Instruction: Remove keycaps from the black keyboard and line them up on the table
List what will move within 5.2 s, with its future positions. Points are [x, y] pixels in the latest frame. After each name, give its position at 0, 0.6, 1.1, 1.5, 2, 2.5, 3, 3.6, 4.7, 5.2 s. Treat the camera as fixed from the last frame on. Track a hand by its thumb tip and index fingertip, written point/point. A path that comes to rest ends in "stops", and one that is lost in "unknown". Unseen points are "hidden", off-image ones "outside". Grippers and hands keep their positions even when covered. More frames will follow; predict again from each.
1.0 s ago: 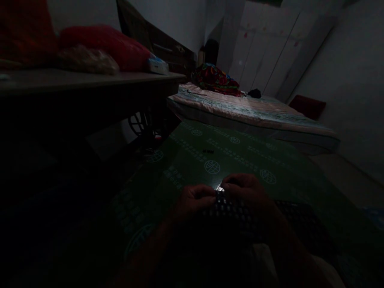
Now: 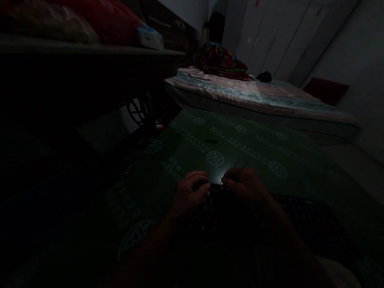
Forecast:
wire keycap puller with black handle: [227, 175] [225, 176] [228, 176] [222, 175] [225, 175] [226, 174] [227, 173] [230, 172] [245, 165] [227, 177]
left hand: [209, 185]/[210, 184] [211, 188]/[212, 186] [207, 184]/[208, 183] [218, 187]/[220, 181] [219, 189]/[220, 193] [223, 191]/[226, 193] [222, 190]/[227, 191] [222, 191]/[227, 191] [219, 176]/[215, 174] [216, 180]/[211, 176]
right hand: [224, 181]/[222, 183] [224, 183]/[220, 186] [223, 182]/[220, 186] [221, 182]/[219, 185] [219, 182]/[222, 187] [219, 180]/[223, 186] [221, 177]/[223, 185] [223, 176]/[226, 183] [237, 164]/[235, 169] [219, 182]/[212, 181]

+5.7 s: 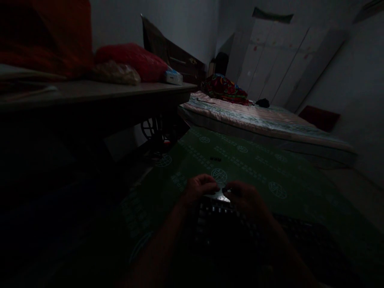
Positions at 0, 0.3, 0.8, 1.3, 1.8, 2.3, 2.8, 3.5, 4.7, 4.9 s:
wire keycap puller with black handle: [235, 190] [235, 167] [229, 159] [229, 158] [228, 158] [228, 158] [229, 158] [248, 156] [243, 188] [243, 187]
black keycap: [224, 190] [229, 168] [222, 160] [222, 161] [222, 160] [222, 160] [222, 160] [225, 160] stops
left hand: [216, 185]/[214, 183] [204, 176]/[203, 178] [206, 180]/[205, 183] [207, 181]/[206, 183] [206, 181]/[205, 183] [207, 181]/[206, 183] [207, 181]/[206, 183] [210, 180]/[207, 181] [213, 184]/[210, 183] [213, 184]/[211, 184]
right hand: [227, 193]/[223, 191] [230, 170]/[229, 171] [226, 163]/[224, 162] [224, 162]/[222, 161] [224, 162]/[222, 161] [224, 162]/[222, 161] [224, 162]/[223, 160] [244, 151]/[240, 158] [238, 191]/[236, 197] [239, 190]/[237, 196]

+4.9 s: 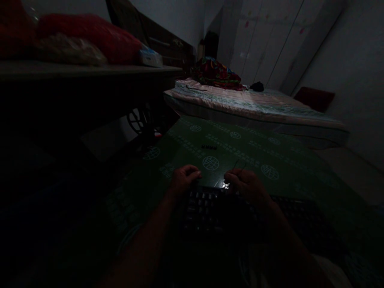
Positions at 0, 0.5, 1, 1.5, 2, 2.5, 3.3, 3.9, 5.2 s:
wire keycap puller with black handle: [231, 174] [234, 175] [225, 173] [220, 173] [218, 181] [236, 167] [230, 172] [228, 173] [225, 178]
left hand: [201, 173]/[199, 173] [201, 173]/[199, 173] [212, 179]/[212, 178] [214, 184]/[211, 187] [212, 182]/[209, 189] [214, 181]/[213, 181] [218, 187]/[220, 186] [217, 188]/[221, 187] [218, 189]/[220, 190]
right hand: [226, 176]/[225, 183] [227, 175]/[226, 182] [232, 165]/[225, 171] [225, 171]/[228, 186] [221, 180]/[219, 177] [231, 168]/[229, 173] [226, 179]/[225, 182] [226, 180]/[224, 183] [222, 183]/[226, 187]

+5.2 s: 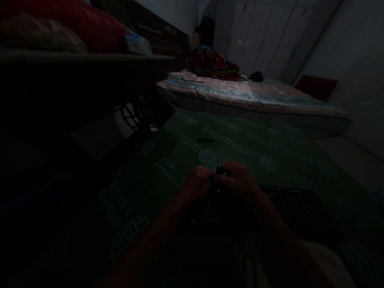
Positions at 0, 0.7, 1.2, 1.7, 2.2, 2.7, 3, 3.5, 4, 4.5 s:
wire keycap puller with black handle: [220, 170] [220, 170] [219, 169] [218, 169] [219, 169] [221, 168] [223, 164] [226, 163] [228, 163] [229, 162]
left hand: [213, 183]/[215, 183] [212, 183]/[214, 185] [213, 184]/[215, 187] [213, 184]/[213, 188] [214, 184]/[213, 188] [215, 184]/[214, 188] [216, 184]/[220, 186] [219, 181]/[224, 179] [218, 178]/[219, 174] [216, 177]/[218, 173]
right hand: [217, 176]/[222, 180] [215, 175]/[217, 180] [213, 174]/[217, 180] [214, 173]/[215, 178] [214, 174]/[215, 178] [216, 173]/[217, 178] [218, 170]/[220, 176] [219, 168]/[221, 173] [218, 169]/[219, 172] [218, 168]/[218, 171]

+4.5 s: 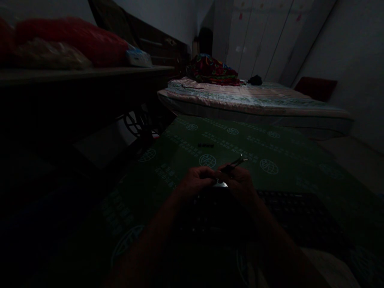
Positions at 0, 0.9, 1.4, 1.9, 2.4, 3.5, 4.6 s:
wire keycap puller with black handle: [228, 168] [226, 171] [225, 176] [231, 175] [215, 180] [220, 143] [217, 143]
black keycap: hidden hidden hidden hidden [207, 179] [215, 149] [213, 147]
left hand: [215, 183]/[218, 179] [214, 181]/[215, 178] [210, 186]/[215, 177] [210, 181]/[210, 180] [207, 181]/[205, 177] [188, 168]/[188, 172] [190, 169]/[190, 173]
right hand: [217, 174]/[217, 177] [213, 175]/[213, 176] [213, 178]/[211, 179] [218, 178]/[220, 184] [211, 183]/[203, 180] [218, 148]/[217, 147] [216, 147]/[215, 147]

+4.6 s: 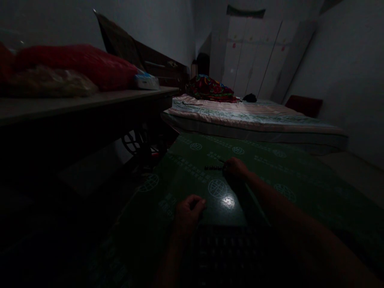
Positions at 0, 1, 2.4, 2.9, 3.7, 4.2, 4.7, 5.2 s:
wire keycap puller with black handle: [227, 164] [246, 156] [276, 202] [271, 207] [265, 206] [261, 208] [259, 210] [257, 210]
left hand: [205, 201]/[204, 206] [207, 200]/[205, 202] [224, 206]/[220, 203] [249, 225]/[252, 226] [251, 226]/[252, 222] [251, 228]/[255, 222] [251, 229]/[253, 225] [252, 229]/[253, 230]
right hand: [226, 170]/[225, 169] [240, 156]/[238, 164] [266, 209]/[271, 221] [261, 215]/[266, 224] [258, 216]/[262, 223] [254, 217]/[260, 222] [253, 219]/[258, 222] [253, 221]/[256, 222]

